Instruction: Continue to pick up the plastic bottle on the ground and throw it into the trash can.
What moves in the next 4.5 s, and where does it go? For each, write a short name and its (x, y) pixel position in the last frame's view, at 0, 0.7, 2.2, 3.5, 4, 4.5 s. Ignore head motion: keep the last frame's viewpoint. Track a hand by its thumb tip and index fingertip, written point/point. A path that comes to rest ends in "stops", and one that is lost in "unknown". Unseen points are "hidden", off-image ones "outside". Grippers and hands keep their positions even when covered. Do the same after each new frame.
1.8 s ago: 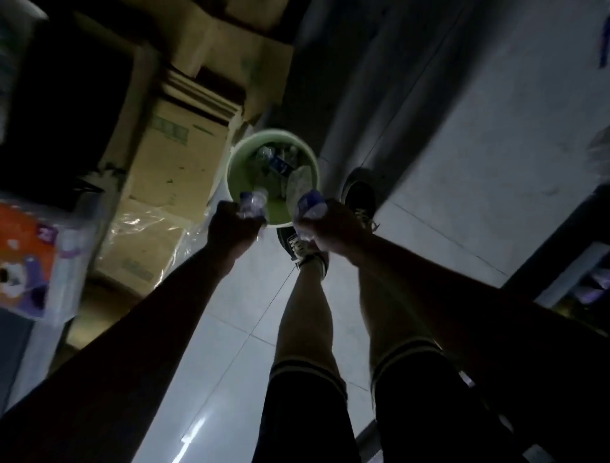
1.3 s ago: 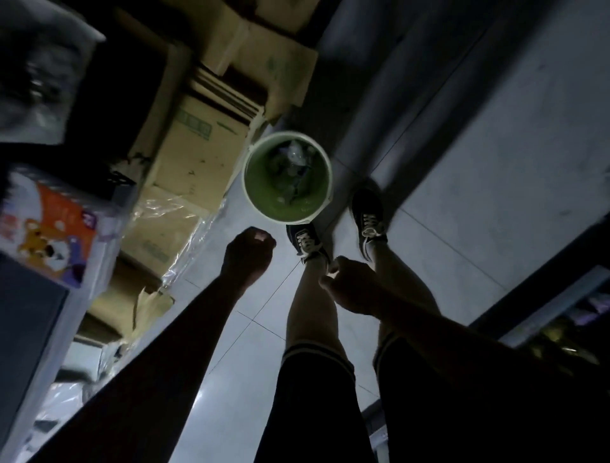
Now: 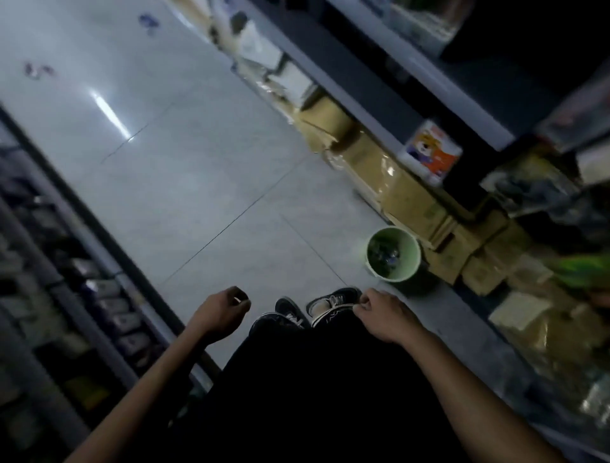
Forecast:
left hand: (246, 305)/(246, 306) (222, 343)/(224, 345) (53, 74)/(63, 92) outside outside outside
right hand: (354, 306)/(361, 306) (319, 262)/(325, 253) outside/(147, 4) outside outside outside

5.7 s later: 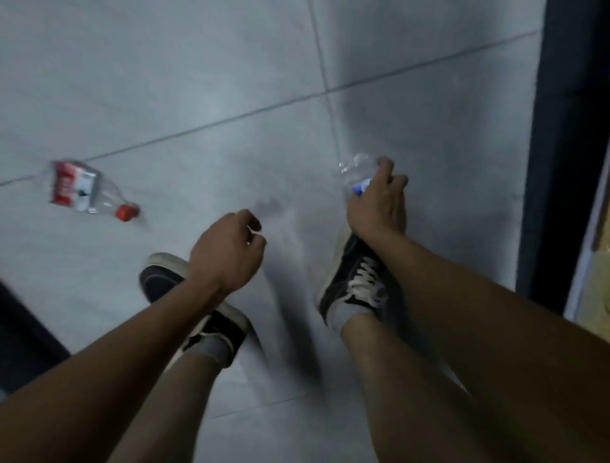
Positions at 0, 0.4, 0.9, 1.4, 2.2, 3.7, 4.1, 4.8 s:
crushed bottle with blue label: (359, 179) (233, 218) (231, 246) outside hidden outside outside outside
crushed bottle with red label: (86, 189) (86, 189) (112, 209) outside hidden hidden outside outside
left hand: (258, 235)/(260, 228) (109, 203)/(85, 199) (132, 216)/(84, 199) unknown
right hand: (360, 193)/(380, 164) (222, 239)/(238, 202) (226, 272)/(240, 240) unknown

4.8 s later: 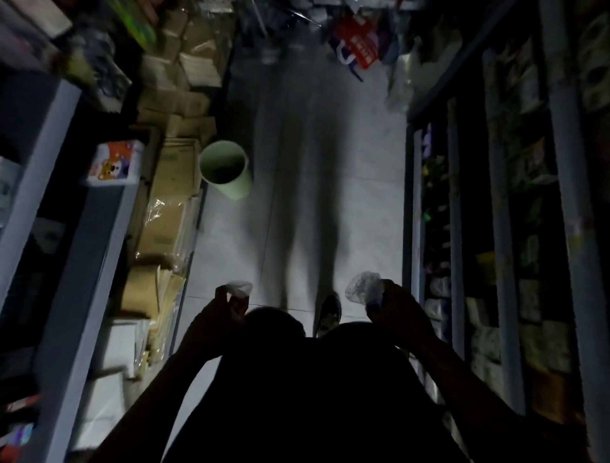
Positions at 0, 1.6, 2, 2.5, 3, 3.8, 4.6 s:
crushed bottle with blue label: (366, 290) (235, 102) (225, 138) hidden hidden hidden hidden
crushed bottle with red label: (237, 296) (194, 108) (200, 140) hidden hidden hidden hidden
left hand: (253, 315)/(242, 286) (197, 111)/(191, 113) (206, 143)/(199, 145) (193, 132)/(194, 135) (192, 106)/(190, 107) (343, 201)/(344, 211) (341, 195)/(346, 203)
right hand: (367, 305)/(373, 289) (234, 102)/(240, 107) (221, 139)/(234, 145) (233, 131)/(240, 135) (219, 75)/(226, 80) (266, 148)/(266, 147) (238, 194)/(240, 195)

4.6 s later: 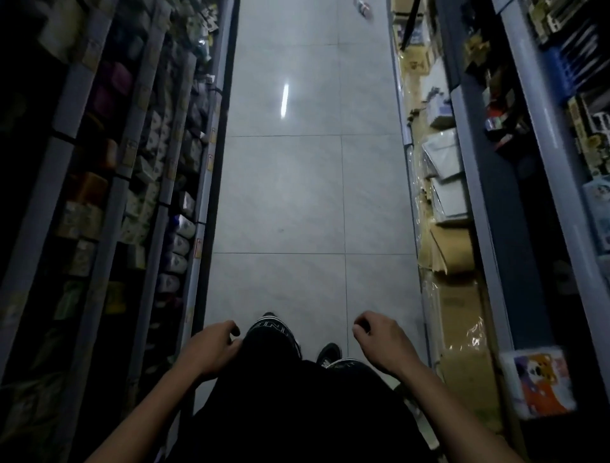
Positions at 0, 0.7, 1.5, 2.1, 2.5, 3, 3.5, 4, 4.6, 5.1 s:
left hand: (241, 336)/(239, 330) (241, 185)/(239, 190) (302, 43)/(300, 51) outside outside outside outside outside outside outside
right hand: (355, 324)/(355, 327) (351, 160)/(352, 167) (386, 15)/(386, 26) outside outside outside outside outside outside (364, 12)/(368, 11)

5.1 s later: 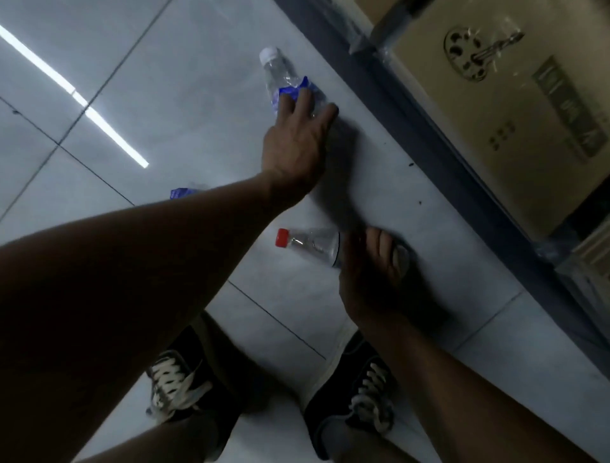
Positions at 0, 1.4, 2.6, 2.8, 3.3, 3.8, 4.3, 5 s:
intact bottle with red cap: (341, 249) hidden hidden hidden hidden hidden hidden outside

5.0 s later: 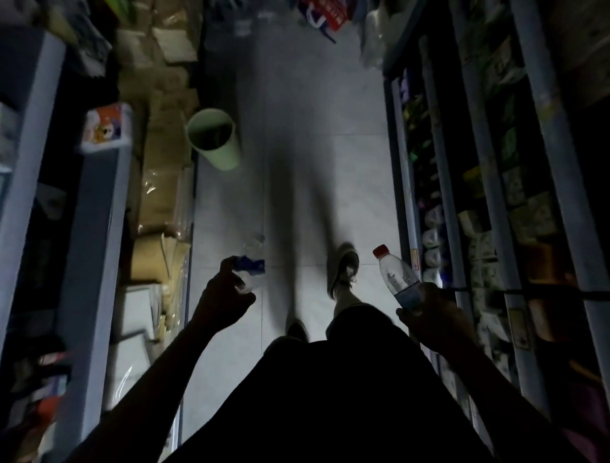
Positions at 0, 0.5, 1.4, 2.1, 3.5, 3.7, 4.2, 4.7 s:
intact bottle with red cap: (402, 283) (369, 136) outside (237, 71) (222, 134) stops
blue-label bottle with white cap: (249, 265) (256, 180) (200, 40) (187, 69) hidden hidden hidden hidden
left hand: (251, 295)/(242, 256) (270, 206)/(248, 179) (205, 45)/(188, 40) (190, 69)/(187, 78) (189, 64)/(190, 67) (212, 52)/(211, 59) (314, 74)/(316, 85) (372, 69)/(374, 82)
right hand: (395, 307)/(413, 288) (373, 145)/(384, 132) outside (222, 48)/(233, 61) (219, 40)/(224, 44) (224, 16)/(226, 21) (258, 28)/(253, 36) (293, 43)/(286, 53)

